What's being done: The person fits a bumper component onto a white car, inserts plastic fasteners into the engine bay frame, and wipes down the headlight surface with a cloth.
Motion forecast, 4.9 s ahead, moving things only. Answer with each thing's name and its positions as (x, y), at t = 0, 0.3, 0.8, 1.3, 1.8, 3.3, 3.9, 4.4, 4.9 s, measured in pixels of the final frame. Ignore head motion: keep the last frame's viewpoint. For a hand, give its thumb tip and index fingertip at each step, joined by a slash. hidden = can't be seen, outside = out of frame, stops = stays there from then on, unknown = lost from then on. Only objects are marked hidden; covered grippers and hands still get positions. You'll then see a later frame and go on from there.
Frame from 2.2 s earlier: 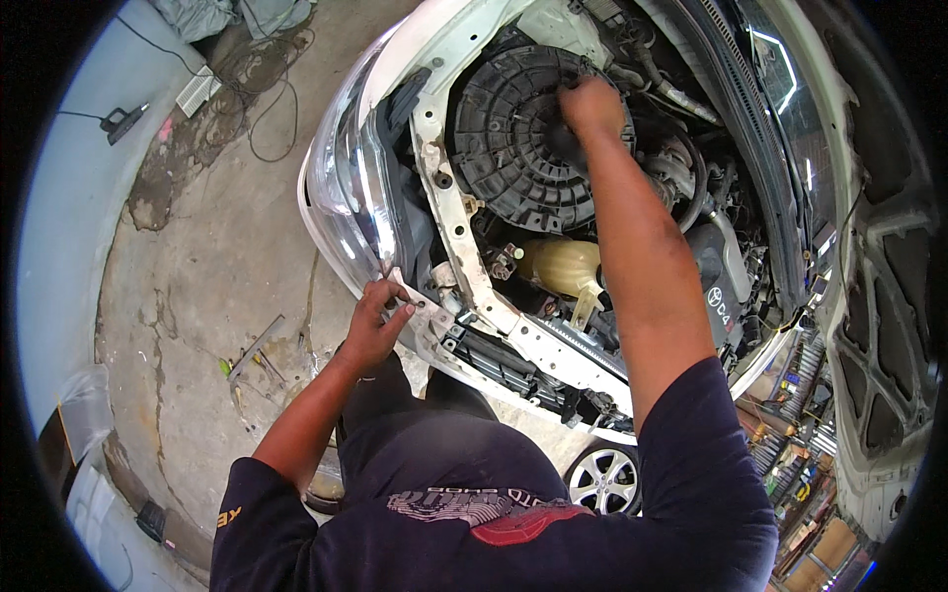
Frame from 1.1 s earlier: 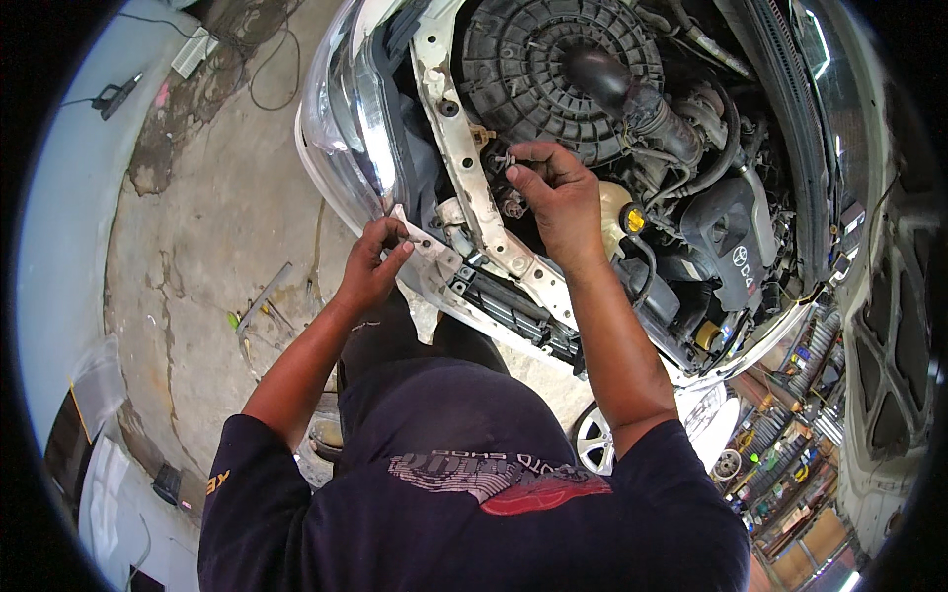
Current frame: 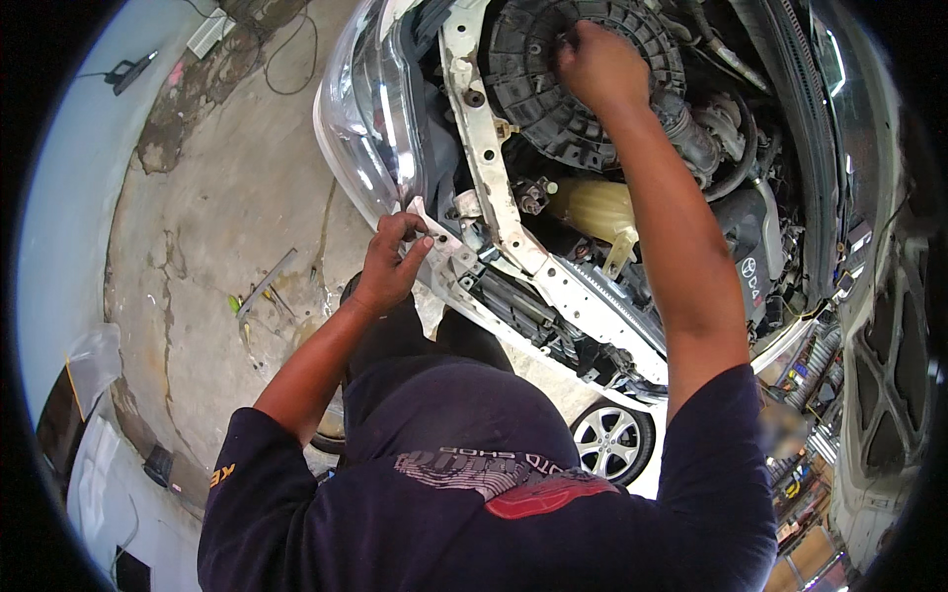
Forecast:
white front bumper: (511, 340) (501, 338) (428, 237) (439, 271) (424, 269) (412, 271) stops
small bumper fastener: hidden (505, 219) (431, 270) (423, 250) (412, 244) stops
left hand: (427, 242)/(421, 231) (420, 249)/(414, 236) (423, 277)/(418, 264) (419, 257)/(414, 242) (410, 253)/(406, 239) (407, 252)/(406, 239) (416, 247)/(407, 240) (411, 251)/(410, 240) (410, 254)/(412, 245)
right hand: (569, 50)/(575, 41) (508, 221)/(510, 211) (443, 281)/(446, 270) (467, 285)/(461, 277) (442, 245)/(434, 239) (400, 245)/(398, 233) (405, 244)/(403, 232) (407, 245)/(405, 232) (418, 242)/(414, 230)

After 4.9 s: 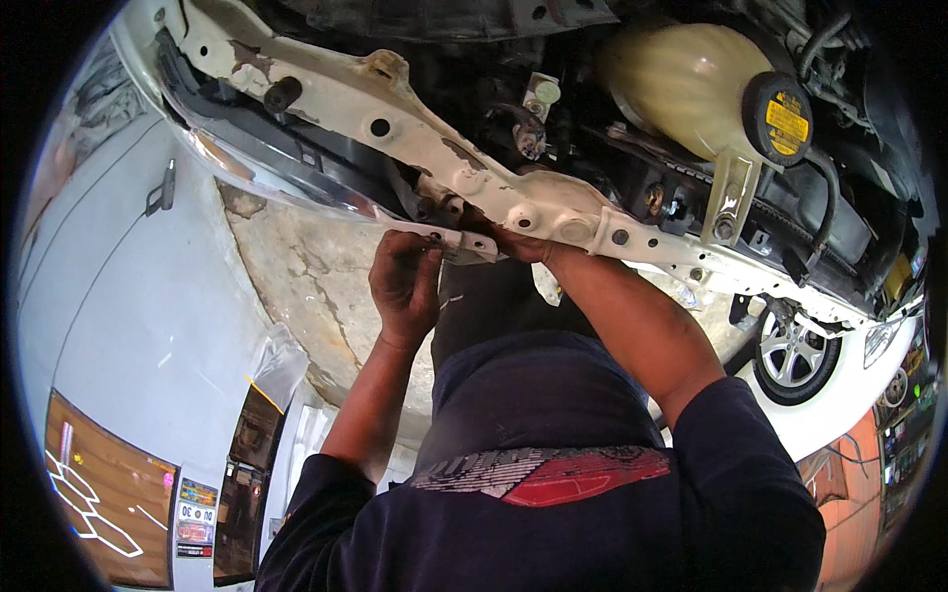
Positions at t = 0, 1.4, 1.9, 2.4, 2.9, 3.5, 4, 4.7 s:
white front bumper: (468, 249) (495, 239) (496, 235) (501, 233) (504, 235) (504, 233) (505, 233) (515, 239)
small bumper fastener: (434, 238) hidden hidden hidden hidden hidden (453, 234) hidden
left hand: (431, 252)/(424, 243) (454, 246)/(444, 235) (454, 246)/(446, 237) (455, 245)/(446, 235) (455, 246)/(446, 237) (455, 248)/(448, 237) (461, 247)/(448, 238) (464, 248)/(453, 236)
right hand: (472, 200)/(470, 180) (493, 200)/(476, 192) (499, 203)/(478, 191) (502, 213)/(488, 201) (499, 201)/(483, 197) (498, 200)/(479, 196) (502, 200)/(485, 194) (509, 200)/(491, 192)

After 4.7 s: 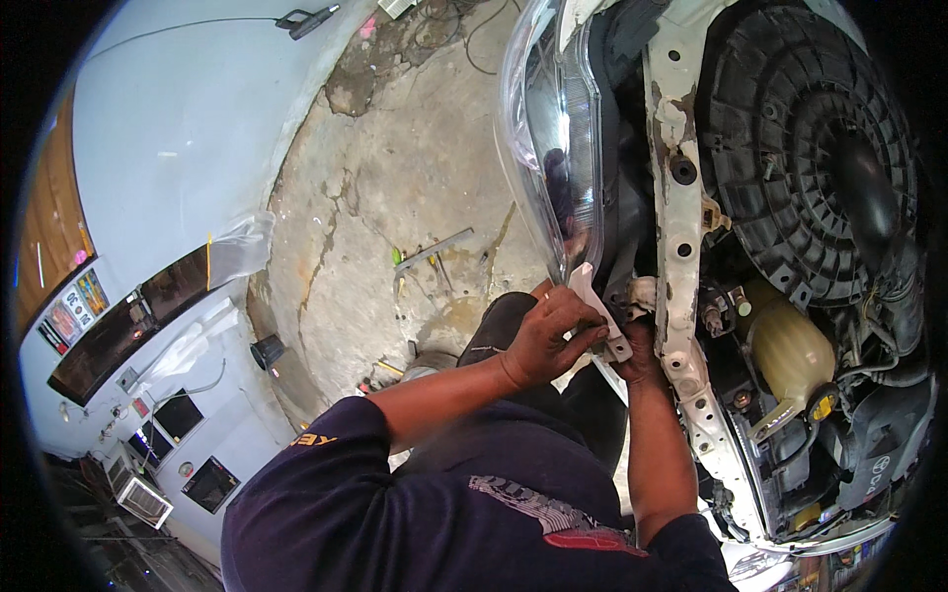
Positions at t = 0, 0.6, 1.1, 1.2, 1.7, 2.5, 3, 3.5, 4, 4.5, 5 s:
white front bumper: (615, 349) (616, 350) (616, 350) (617, 348) (607, 341) (652, 438) (653, 439) (656, 434) (664, 454) (672, 440) (685, 496)
left hand: (593, 334)/(600, 323) (593, 337)/(599, 326) (596, 332)/(601, 325) (596, 331)/(602, 323) (593, 326)/(593, 313) (568, 291)/(568, 267) (564, 277)/(560, 246) (570, 268)/(567, 243) (633, 374)/(653, 343) (711, 546)/(729, 520) (747, 528)/(745, 517)
right hand: (618, 316)/(604, 296) (622, 317)/(607, 297) (621, 318)/(605, 299) (621, 317)/(606, 298) (607, 310)/(591, 293) (656, 440)/(672, 436) (662, 446)/(665, 444) (661, 442)/(663, 438) (664, 443)/(664, 436) (646, 440)/(651, 428) (652, 448)/(660, 436)

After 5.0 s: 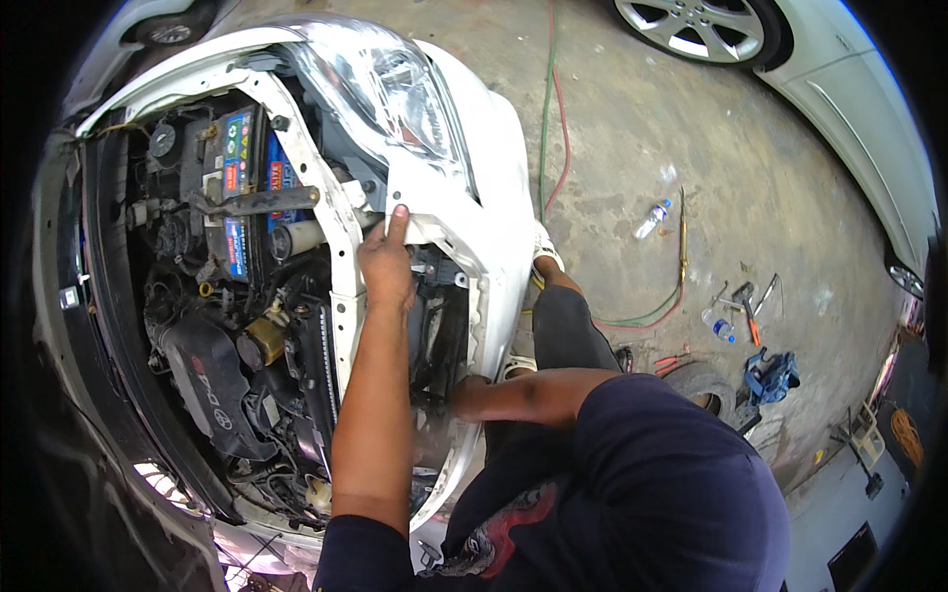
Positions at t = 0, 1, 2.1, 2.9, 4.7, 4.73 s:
white front bumper: (489, 340) (505, 290) (465, 299) (469, 336) (411, 394) (414, 402)
left hand: (400, 208)/(411, 215) (400, 216)/(412, 223) (409, 218)/(412, 228) (398, 214)/(388, 214) (411, 227)/(428, 217) (417, 229)/(433, 215)
right hand: (476, 415)/(467, 408) (461, 51)/(466, 57) (419, 59)/(430, 65) (440, 266)/(430, 199) (466, 190)/(409, 179) (468, 187)/(413, 175)

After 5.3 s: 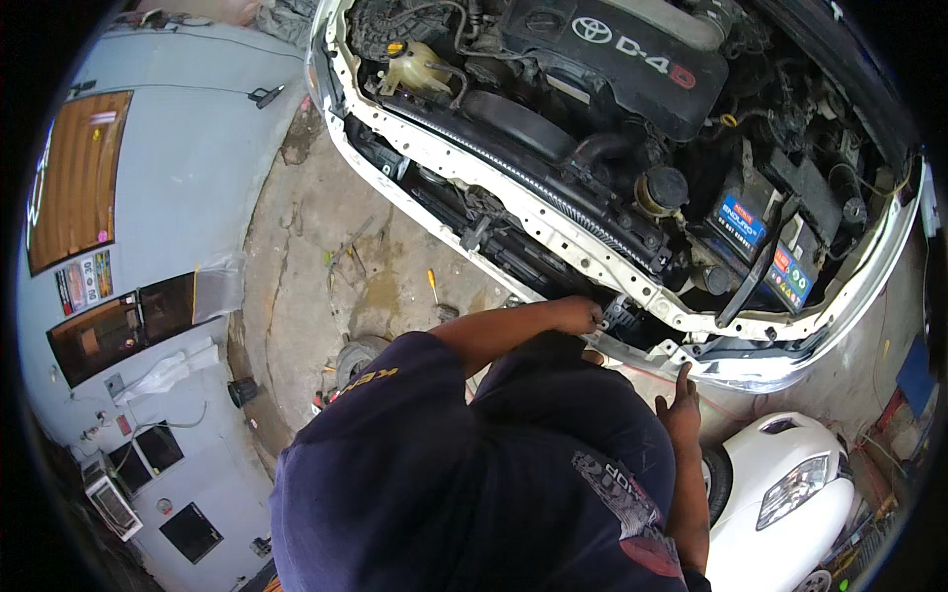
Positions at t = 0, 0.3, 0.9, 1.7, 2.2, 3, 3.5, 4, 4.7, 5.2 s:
white front bumper: (496, 275) (493, 263) (483, 254) (520, 290) (500, 292) (487, 253) (507, 263) (511, 274) (517, 289) (521, 308)
left hand: (594, 330)/(601, 323) (580, 321)/(589, 318) (600, 290)/(611, 285) (578, 284)/(578, 274) (485, 352)/(490, 339) (342, 162)/(345, 161) (360, 50)/(363, 47) (381, 22)/(377, 23) (361, 7)/(363, 9) outside
right hand: (662, 402)/(693, 363) (657, 399)/(694, 363) (652, 389)/(691, 364) (650, 386)/(693, 361) (652, 377)/(696, 354) (660, 366)/(708, 358) (673, 378)/(712, 377) unknown

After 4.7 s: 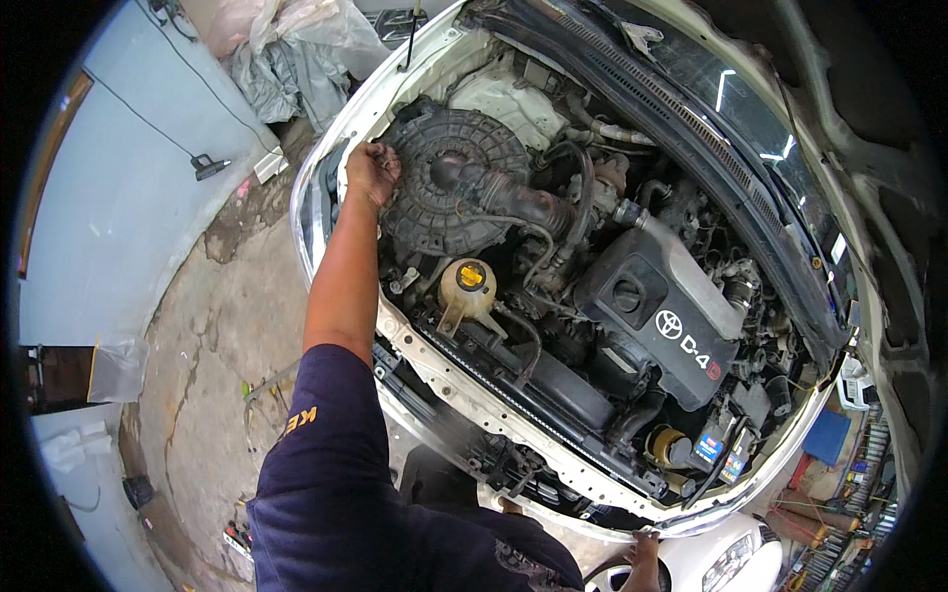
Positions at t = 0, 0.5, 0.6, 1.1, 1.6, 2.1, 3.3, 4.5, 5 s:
white front bumper: (477, 477) (483, 493) (480, 493) (481, 492) (481, 492) (479, 486) (482, 489) (492, 495) (493, 492)
left hand: (377, 143)/(379, 148) (421, 148)/(426, 143) (420, 150)/(422, 146) (429, 149)/(436, 140) (418, 156)/(427, 140) (413, 145)/(425, 135) (410, 147)/(415, 140) (399, 128)/(407, 129) (416, 116)/(418, 125)
right hand: (634, 533)/(656, 528) (634, 535)/(652, 532) (634, 534)/(651, 532) (636, 535)/(654, 530) (627, 532)/(652, 531) (625, 532)/(653, 531) (643, 525)/(642, 529) stops

